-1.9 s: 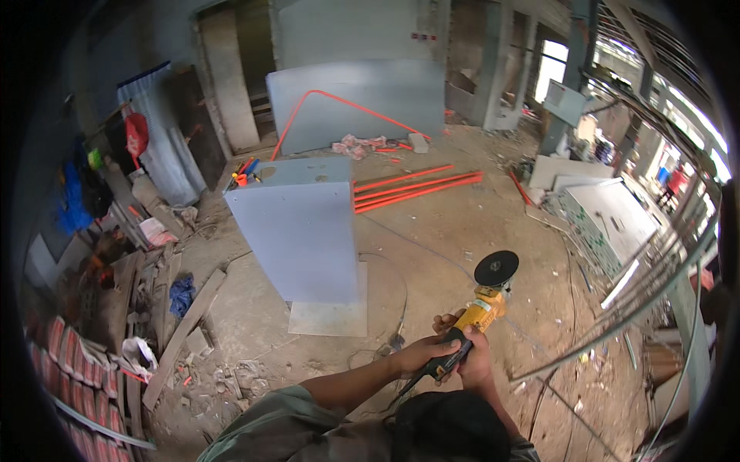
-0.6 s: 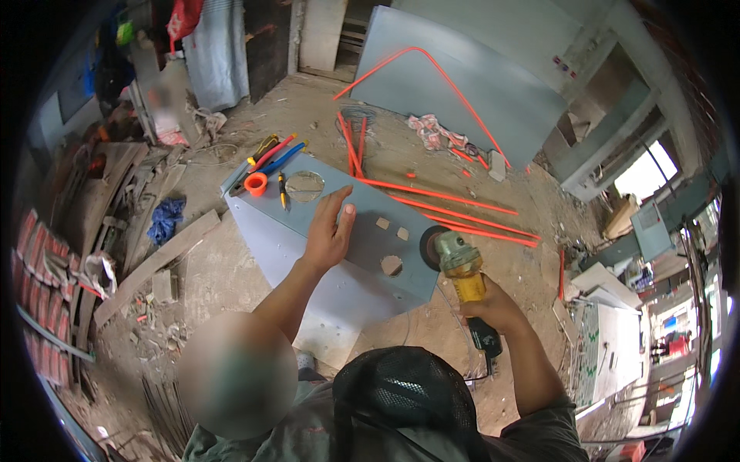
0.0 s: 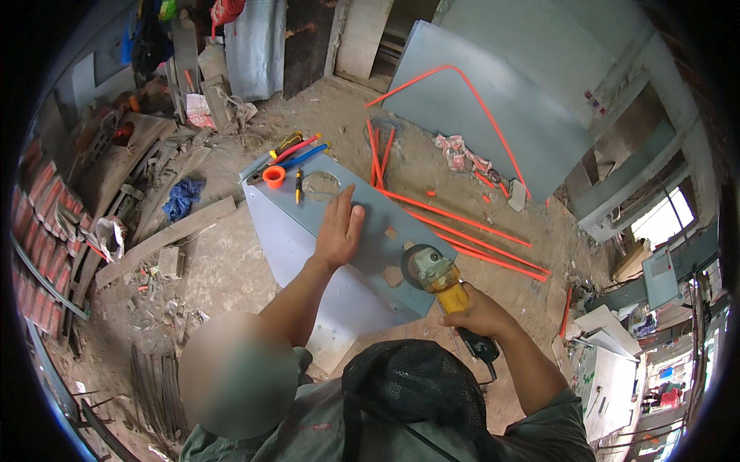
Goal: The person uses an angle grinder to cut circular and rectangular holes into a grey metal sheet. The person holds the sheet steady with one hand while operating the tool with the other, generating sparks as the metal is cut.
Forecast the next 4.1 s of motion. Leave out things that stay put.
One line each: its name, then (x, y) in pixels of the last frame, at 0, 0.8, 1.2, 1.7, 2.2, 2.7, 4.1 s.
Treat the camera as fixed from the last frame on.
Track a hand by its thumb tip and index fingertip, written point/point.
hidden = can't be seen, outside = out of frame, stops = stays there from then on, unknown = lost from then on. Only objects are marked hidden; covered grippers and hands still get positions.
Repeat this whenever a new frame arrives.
yellow angle grinder: (450, 297) (446, 295) (438, 288) (438, 287) (449, 298) (447, 303) (439, 305)
right hand: (442, 321)/(449, 295) (438, 320)/(446, 297) (430, 313)/(438, 288) (427, 315)/(436, 289) (441, 324)/(451, 299) (437, 331)/(447, 307) (429, 331)/(439, 308)

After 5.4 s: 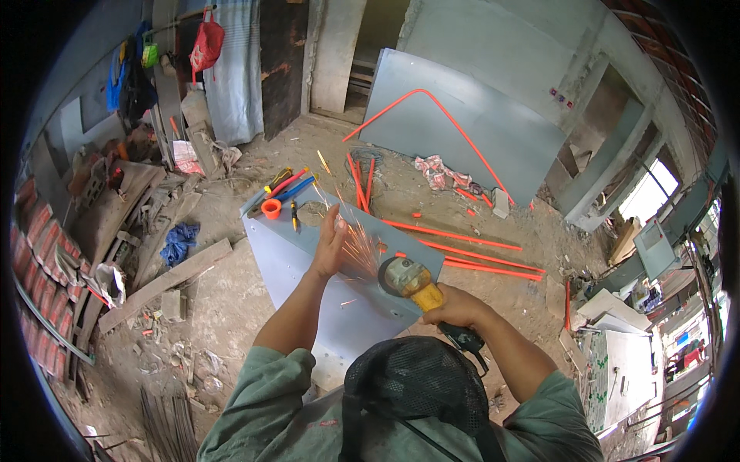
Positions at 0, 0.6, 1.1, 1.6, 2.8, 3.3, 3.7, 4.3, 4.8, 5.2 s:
yellow angle grinder: (427, 297) (487, 309) (524, 348) (526, 303) (500, 274) (478, 283) (474, 287) (474, 294) stops
left hand: (342, 221)/(336, 205) (361, 239)/(350, 222) (374, 269)/(368, 258) (490, 341)/(480, 321) (359, 220)/(348, 210) (361, 223)/(346, 218) (358, 221)/(348, 219) (359, 221)/(352, 225) stops
right hand: (421, 322)/(426, 302) (476, 326)/(480, 309) (517, 361)/(516, 354) (523, 314)/(513, 300) (499, 297)/(493, 273) (486, 306)/(474, 287) (481, 308)/(469, 293) (479, 315)/(469, 301) stops

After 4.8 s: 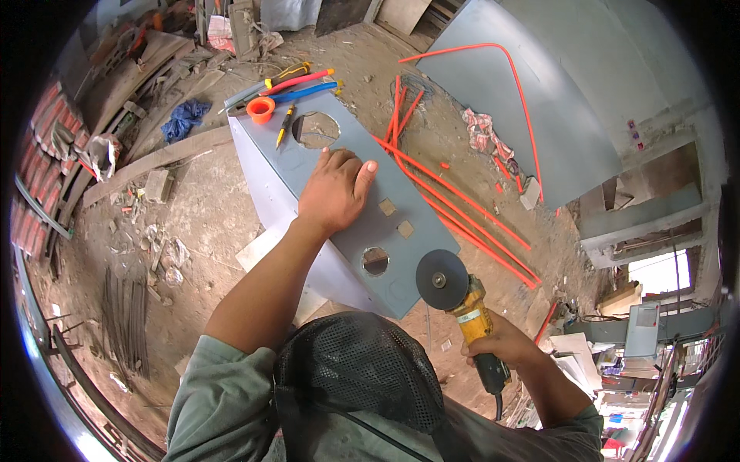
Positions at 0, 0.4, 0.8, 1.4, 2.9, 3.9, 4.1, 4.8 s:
yellow angle grinder: (472, 319) (471, 321) (468, 324) (466, 324) (480, 307) (472, 309) (473, 308) (484, 290)
right hand: (464, 350)/(461, 322) (463, 353)/(460, 324) (462, 356)/(459, 327) (458, 356)/(457, 327) (476, 340)/(470, 310) (468, 341)/(463, 312) (470, 341)/(463, 313) (484, 324)/(479, 295)

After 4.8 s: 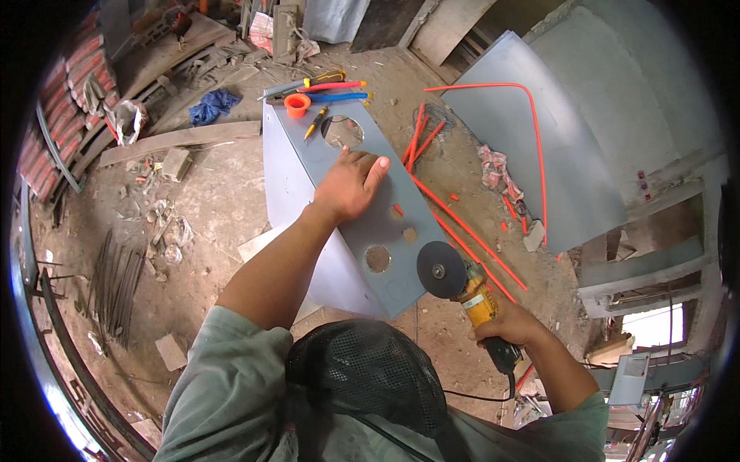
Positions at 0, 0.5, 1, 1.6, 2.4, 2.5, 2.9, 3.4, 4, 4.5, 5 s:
yellow angle grinder: (476, 304) (468, 303) (469, 301) (473, 293) (475, 282) (475, 282) (474, 282) (479, 292) (506, 294) (488, 268) (471, 260)
left hand: (384, 160)/(377, 164) (382, 157)/(374, 161) (383, 157)/(376, 159) (382, 155)/(377, 158) (377, 149)/(370, 162) (378, 149)/(370, 161) (380, 150)/(375, 157) (371, 149)/(368, 153) (398, 309)/(337, 263) (401, 313)/(340, 269) (394, 307)/(338, 269)
right hand: (473, 336)/(471, 310) (468, 334)/(465, 307) (468, 335)/(465, 307) (475, 328)/(470, 301) (480, 316)/(474, 287) (480, 316)/(474, 287) (481, 313)/(476, 281) (479, 324)/(473, 299) (503, 326)/(498, 293) (493, 300)/(481, 272) (482, 288)/(467, 266)

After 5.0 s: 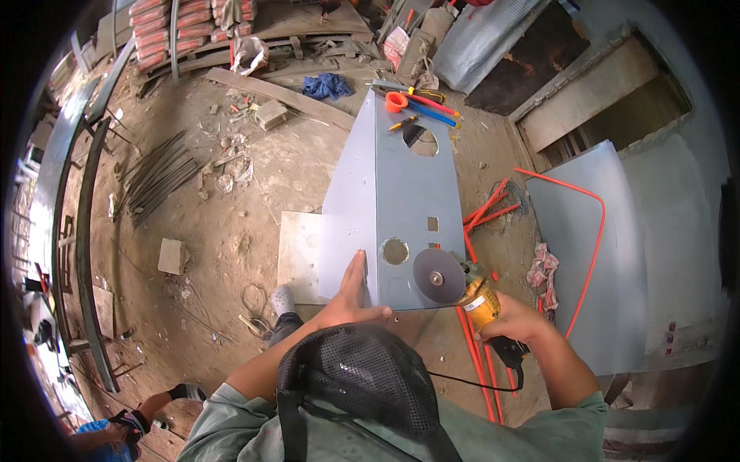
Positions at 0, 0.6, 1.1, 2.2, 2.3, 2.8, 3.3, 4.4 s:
yellow angle grinder: (479, 305) (476, 303) (476, 304) (477, 299) (475, 292) (487, 273) (477, 277) (475, 273)
right hand: (477, 336)/(473, 310) (473, 335)/(469, 307) (474, 338)/(466, 305) (479, 332)/(468, 303) (479, 326)/(468, 296) (491, 307)/(476, 272) (484, 311)/(471, 282) (482, 306)/(464, 273)

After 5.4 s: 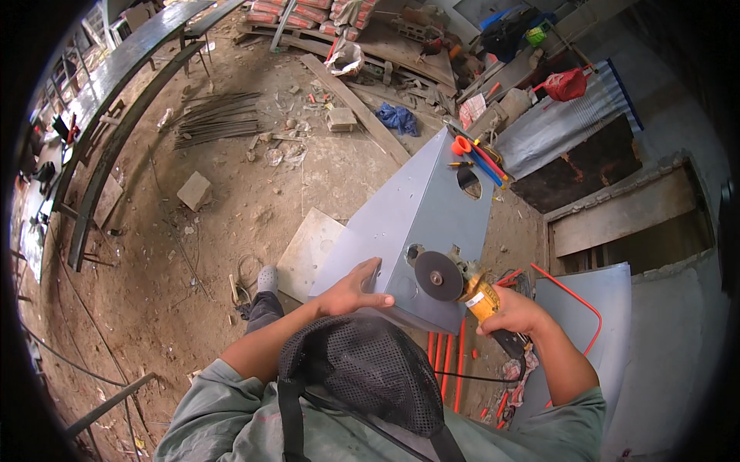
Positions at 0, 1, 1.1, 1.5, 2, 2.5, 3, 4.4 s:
yellow angle grinder: (480, 300) (477, 297) (478, 296) (479, 291) (481, 289) (479, 286) (480, 283) (468, 347)
right hand: (480, 330)/(475, 301) (479, 328)/(478, 300) (479, 326)/(477, 292) (483, 323)/(480, 290) (484, 320)/(480, 291) (483, 318)/(477, 290) (484, 312)/(479, 281) (451, 365)/(451, 348)

